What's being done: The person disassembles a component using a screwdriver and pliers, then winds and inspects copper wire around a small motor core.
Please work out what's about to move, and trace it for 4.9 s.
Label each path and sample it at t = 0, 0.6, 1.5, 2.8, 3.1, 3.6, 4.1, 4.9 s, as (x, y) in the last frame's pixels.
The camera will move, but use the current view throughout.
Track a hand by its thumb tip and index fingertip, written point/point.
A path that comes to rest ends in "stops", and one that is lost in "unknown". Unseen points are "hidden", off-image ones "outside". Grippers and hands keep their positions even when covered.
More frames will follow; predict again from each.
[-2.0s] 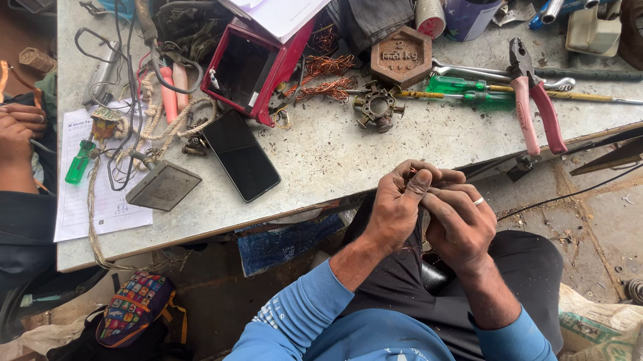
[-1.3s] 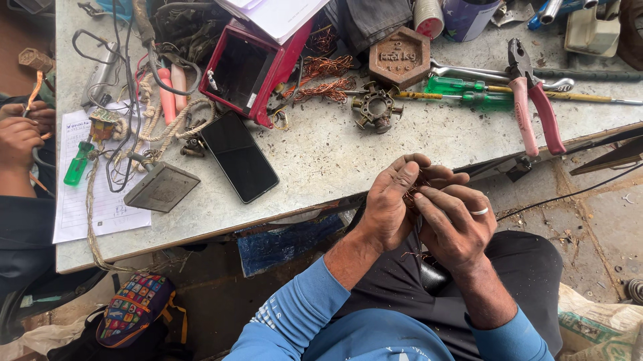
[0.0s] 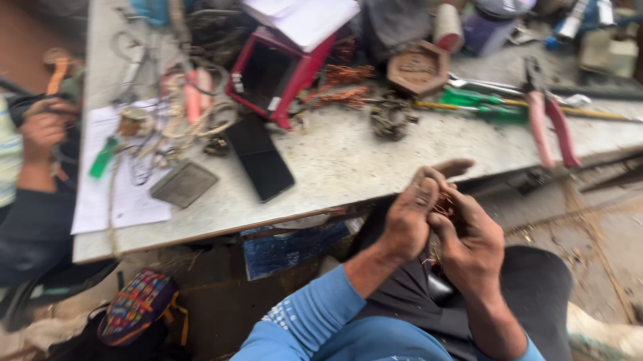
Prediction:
bundle of copper wire: (443, 205) (443, 203) (444, 207) (474, 229) (474, 228) (478, 232) (484, 231) (491, 221)
left hand: (428, 181)/(447, 191) (448, 195)/(444, 192) (454, 207)/(455, 204) (478, 230)/(475, 233) (475, 230)/(476, 229) (500, 241)/(490, 224) (490, 239)/(497, 227) (486, 221)/(484, 235)
right hand: (438, 211)/(447, 183) (458, 210)/(448, 185) (472, 216)/(454, 181) (486, 240)/(482, 199) (500, 235)/(488, 208) (507, 235)/(509, 222) (518, 245)/(504, 208) (520, 229)/(499, 197)

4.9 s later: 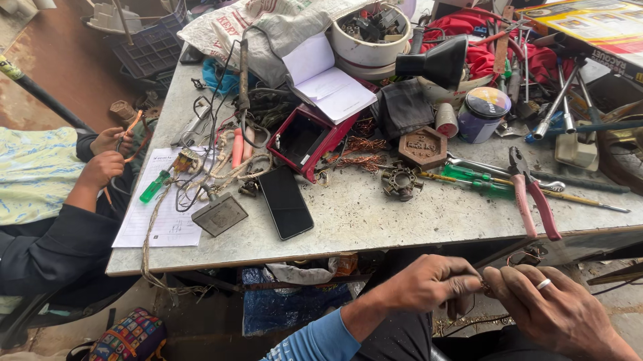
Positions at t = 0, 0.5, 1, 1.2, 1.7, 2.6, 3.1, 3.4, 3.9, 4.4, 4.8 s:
bundle of copper wire: (481, 286) (476, 291) (470, 291) (469, 279) (459, 263) hidden hidden (475, 282) (460, 266) (452, 277) (441, 256)
left hand: (475, 281)/(476, 298) (471, 269)/(465, 300) (477, 289)/(468, 294) (470, 278)/(464, 283) (466, 270)/(478, 260) (456, 244)/(472, 259) (454, 256)/(446, 250) (483, 325)/(473, 288) (457, 268)/(475, 265) (457, 307)/(453, 276) (429, 250)/(456, 250)
right hand: (508, 299)/(488, 265) (506, 305)/(491, 274) (486, 297)/(486, 279) (470, 294)/(476, 272) (471, 265)/(471, 254) (457, 264)/(462, 258) (426, 305)/(430, 282) (480, 285)/(490, 273) (470, 280)/(465, 273) (476, 320)/(470, 305) (492, 291)/(494, 284)

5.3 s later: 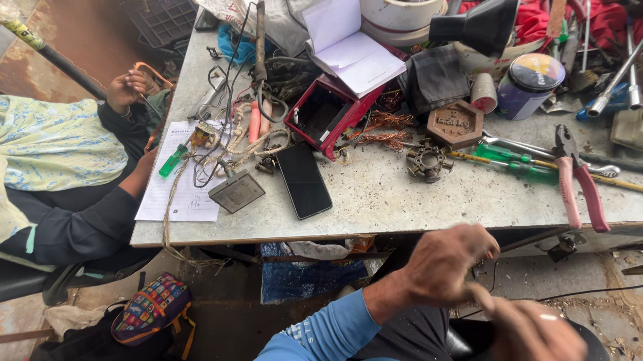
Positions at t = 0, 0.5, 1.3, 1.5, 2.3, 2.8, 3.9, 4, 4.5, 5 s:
bundle of copper wire: (486, 258) (487, 262) (518, 283) (483, 260) (492, 255) (488, 271) (518, 276) (499, 265) (489, 269) (494, 270)
left hand: (493, 305)/(485, 261) (492, 265)/(519, 258) (521, 290)/(524, 280) (475, 251)/(504, 259) (479, 248)/(498, 253) (500, 309)/(489, 271) (519, 288)/(517, 277) (506, 267)/(514, 256) (496, 297)/(482, 272) (465, 249)/(489, 263)
right hand: (493, 318)/(492, 299) (534, 284)/(541, 271) (579, 296)/(582, 289) (503, 280)/(499, 265) (571, 286)/(570, 280) (569, 342)/(565, 314) (584, 298)/(584, 292) (578, 294)/(572, 284) (505, 348)/(500, 322) (497, 291)/(488, 280)

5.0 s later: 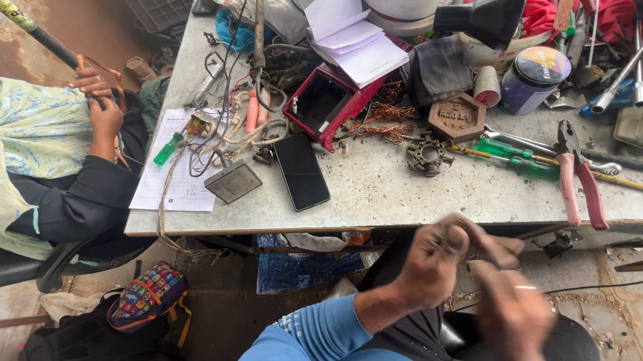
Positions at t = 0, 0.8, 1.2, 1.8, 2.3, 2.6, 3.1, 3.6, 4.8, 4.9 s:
bundle of copper wire: (485, 256) (492, 256) (470, 247) (438, 234) (454, 233) (481, 244) (497, 257) (513, 270) (523, 315) (525, 311)
left hand: (456, 236)/(479, 250) (491, 270)/(504, 267) (454, 218)/(459, 242) (427, 198)/(444, 218) (455, 216)/(469, 219) (483, 240)/(496, 245) (484, 260)/(493, 219) (524, 278)/(527, 267) (525, 327)/(530, 322) (523, 323)/(531, 314)
right hand: (489, 276)/(480, 266) (533, 281)/(524, 269) (487, 323)/(458, 296) (535, 252)/(543, 241) (469, 273)/(471, 265) (477, 262)/(488, 260) (477, 264)/(480, 248) (525, 278)/(527, 274) (552, 333)/(537, 305) (551, 330)/(541, 307)

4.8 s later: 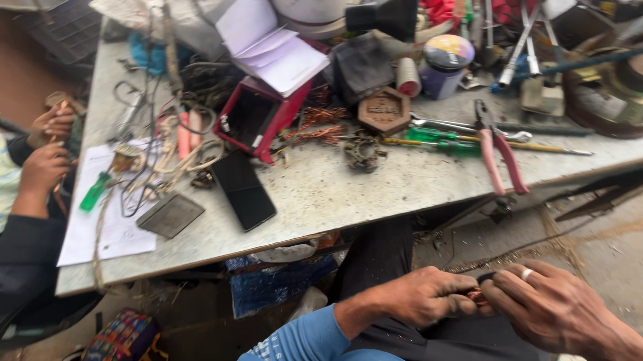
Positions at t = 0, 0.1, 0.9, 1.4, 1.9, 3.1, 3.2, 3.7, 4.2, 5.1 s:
bundle of copper wire: (476, 297) (479, 292) (476, 292) hidden hidden (463, 260) (458, 258) (451, 260) (464, 269) (436, 192)
left hand: (478, 309)/(483, 302) (476, 305)/(483, 294) (464, 290)/(467, 286) (475, 292)/(474, 270) (461, 272)/(457, 258) (452, 258)/(455, 246) (451, 258)/(454, 247) (452, 264)/(453, 242) (446, 271)/(457, 252) (403, 217)/(385, 188)
right hand: (504, 308)/(487, 285) (504, 304)/(492, 284) (486, 297)/(487, 304) (629, 218)/(614, 211) outside (475, 274)/(476, 253) (462, 270)/(482, 241) (468, 261)/(463, 245) (471, 264)/(472, 266) (441, 192)/(437, 192)

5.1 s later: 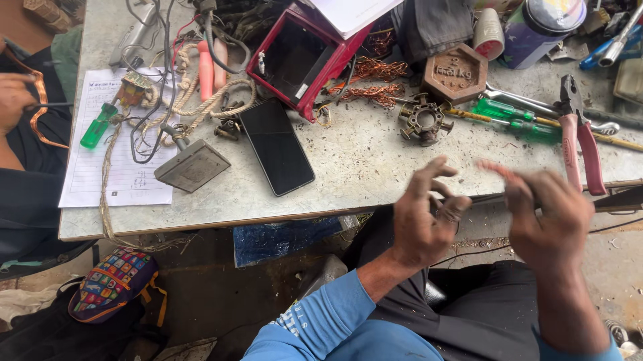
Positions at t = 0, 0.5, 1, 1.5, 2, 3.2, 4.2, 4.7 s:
bundle of copper wire: (500, 172) (391, 65) stops
left hand: (471, 203)/(448, 163) (421, 172)/(411, 169) (461, 197)/(456, 176) outside/(602, 306) (475, 324)/(486, 289) (481, 293)/(471, 283) (457, 288)/(448, 280) (461, 287)/(452, 278)
right hand: (513, 176)/(506, 174) (457, 68)/(465, 52) (529, 200)/(537, 195) (568, 289)/(540, 262) outside (576, 258)/(597, 242) (570, 61)/(577, 52) (552, 51)/(573, 40)

